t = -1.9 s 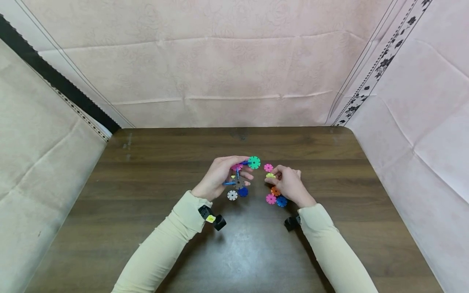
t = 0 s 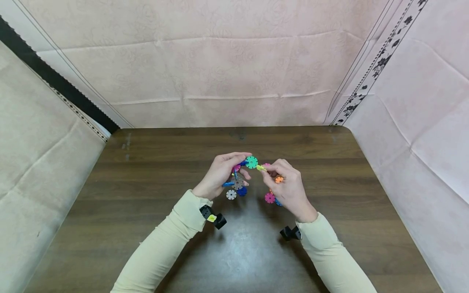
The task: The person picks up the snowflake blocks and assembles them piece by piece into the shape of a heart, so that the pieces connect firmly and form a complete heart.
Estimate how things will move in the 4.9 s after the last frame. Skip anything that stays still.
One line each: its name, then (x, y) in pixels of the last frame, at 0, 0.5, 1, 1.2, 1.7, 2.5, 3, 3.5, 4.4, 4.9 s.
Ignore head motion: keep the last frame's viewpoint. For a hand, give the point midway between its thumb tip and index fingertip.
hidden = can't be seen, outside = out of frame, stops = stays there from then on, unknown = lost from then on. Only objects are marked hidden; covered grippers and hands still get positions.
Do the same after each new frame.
right hand: (260, 174) (259, 173) (260, 175) (259, 174) (255, 173) (259, 172) (260, 173) (260, 173) (284, 187) (284, 190)

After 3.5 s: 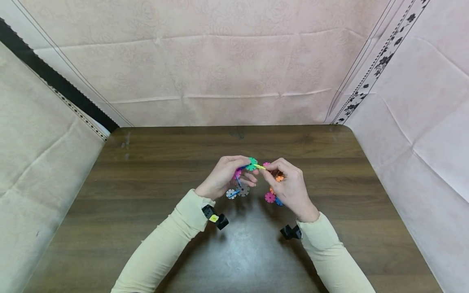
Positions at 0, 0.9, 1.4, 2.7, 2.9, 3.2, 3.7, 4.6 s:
dark blue snowflake block: hidden (284, 190) (286, 187) (267, 167) (266, 167) (266, 167) (266, 167) (267, 163)
right hand: (260, 173) (284, 187) (284, 190) (267, 166) (266, 165) (266, 166) (265, 166) (268, 159)

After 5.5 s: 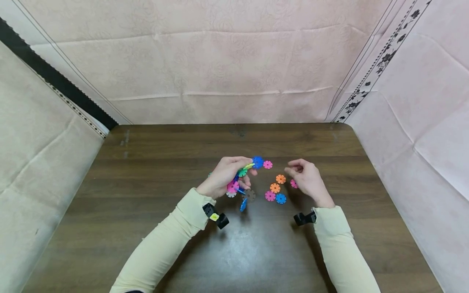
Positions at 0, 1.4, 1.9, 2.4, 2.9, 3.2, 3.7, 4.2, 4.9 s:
chain of interlocked snowflake blocks: (234, 184) (236, 185) (236, 186) (236, 186) (237, 190) (237, 190) (242, 174) (244, 161) (237, 181)
lime green snowflake block: (249, 166) (251, 169) (252, 170) (252, 171) (251, 174) (251, 174) (256, 165) (259, 157) (252, 170)
dark blue snowflake block: (258, 163) (259, 165) (261, 168) (261, 168) (259, 170) (260, 171) (265, 164) (268, 157) (261, 168)
pink snowflake block: (294, 184) (280, 166) (271, 163) (271, 163) (268, 167) (267, 168) (274, 162) (278, 158) (270, 164)
left hand: (253, 163) (254, 166) (255, 168) (255, 168) (252, 170) (253, 168) (252, 159) (248, 155) (257, 168)
right hand: (285, 167) (278, 169) (269, 165) (269, 165) (265, 168) (264, 168) (270, 165) (274, 161) (267, 165)

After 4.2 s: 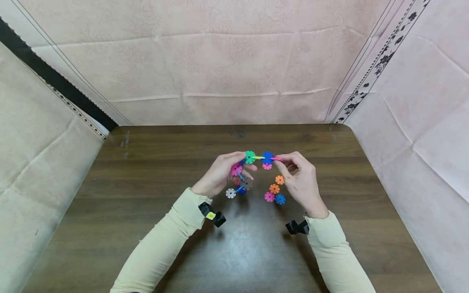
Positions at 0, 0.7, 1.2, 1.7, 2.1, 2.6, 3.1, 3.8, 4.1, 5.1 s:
chain of interlocked snowflake blocks: (243, 162) (237, 182) (233, 179) (233, 181) (233, 185) (234, 184) (234, 185) (235, 184) (235, 183) (239, 181)
lime green snowflake block: (259, 157) (252, 171) (246, 169) (245, 172) stops
dark blue snowflake block: (267, 158) (260, 168) (254, 165) (254, 168) stops
pink snowflake block: (277, 159) (269, 164) (261, 163) (261, 163) stops
orange snowflake block: (274, 189) (274, 189) (273, 188) (273, 186) (273, 184) (272, 174) (268, 164) (267, 166) (267, 165) (268, 162)
left hand: (248, 156) (257, 168) (250, 166) (251, 170) (255, 167) (252, 168) (252, 169) (253, 169) (253, 167) (254, 165)
right hand: (273, 162) (267, 166) (273, 189) (272, 189) (271, 186) (270, 177) (269, 161) (267, 162) (268, 161) (275, 162)

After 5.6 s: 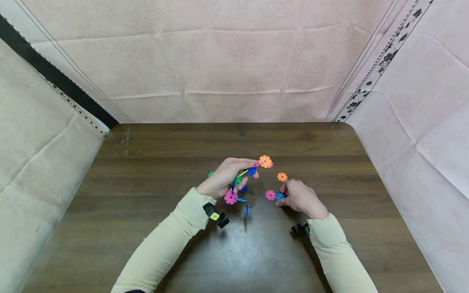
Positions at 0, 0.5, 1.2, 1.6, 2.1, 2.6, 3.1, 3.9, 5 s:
chain of interlocked snowflake blocks: (237, 181) (237, 181) (239, 184) (238, 183) (240, 182) (240, 181) (242, 180) (248, 165) (223, 148)
lime green snowflake block: (243, 173) (243, 174) (245, 177) (245, 177) (246, 176) (246, 175) (248, 175) (257, 162) (230, 157)
dark blue snowflake block: (251, 171) (251, 171) (253, 175) (254, 175) (254, 175) (254, 175) (256, 175) (267, 161) (237, 161)
pink snowflake block: (256, 165) (256, 165) (259, 169) (260, 169) (261, 169) (261, 170) (264, 169) (276, 159) (244, 168)
orange snowflake block: (265, 161) (264, 161) (267, 164) (268, 165) (270, 166) (270, 166) (272, 166) (287, 158) (251, 173)
light blue snowflake block: (281, 195) (280, 187) (278, 160) (277, 161) (279, 160) (279, 161) (282, 161) (297, 155) (257, 180)
left hand: (255, 163) (254, 164) (257, 167) (258, 168) (261, 167) (261, 166) (263, 166) (246, 151) (233, 132)
right hand: (277, 200) (277, 189) (278, 160) (276, 161) (277, 161) (277, 161) (277, 161) (294, 155) (256, 174)

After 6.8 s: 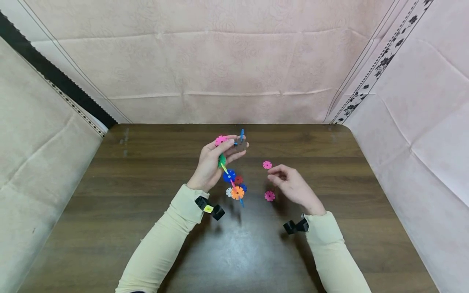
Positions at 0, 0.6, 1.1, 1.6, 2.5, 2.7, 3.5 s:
chain of interlocked snowflake blocks: (222, 160) (226, 164) (225, 165) (227, 168) (230, 175) stops
lime green snowflake block: (225, 168) (226, 173) (226, 174) (227, 178) stops
dark blue snowflake block: (229, 177) (230, 181) (230, 182) (230, 186) stops
pink snowflake block: (233, 184) (233, 190) (232, 191) (232, 195) (230, 199) (231, 199) (232, 195)
orange snowflake block: (237, 193) (236, 199) (235, 200) (233, 204) (231, 209) (231, 209) (233, 204)
light blue snowflake block: (242, 203) (240, 209) (238, 211) (236, 216) (231, 219) (231, 219) (234, 214)
magenta snowflake block: (270, 196) (270, 194) (271, 189) (272, 162) (264, 146) (264, 148) (261, 150)
left hand: (234, 138) (239, 145) (240, 146) (242, 149) (249, 162) stops
right hand: (266, 176) (266, 194) (267, 192) (269, 159) (265, 142) (264, 144) (260, 146)

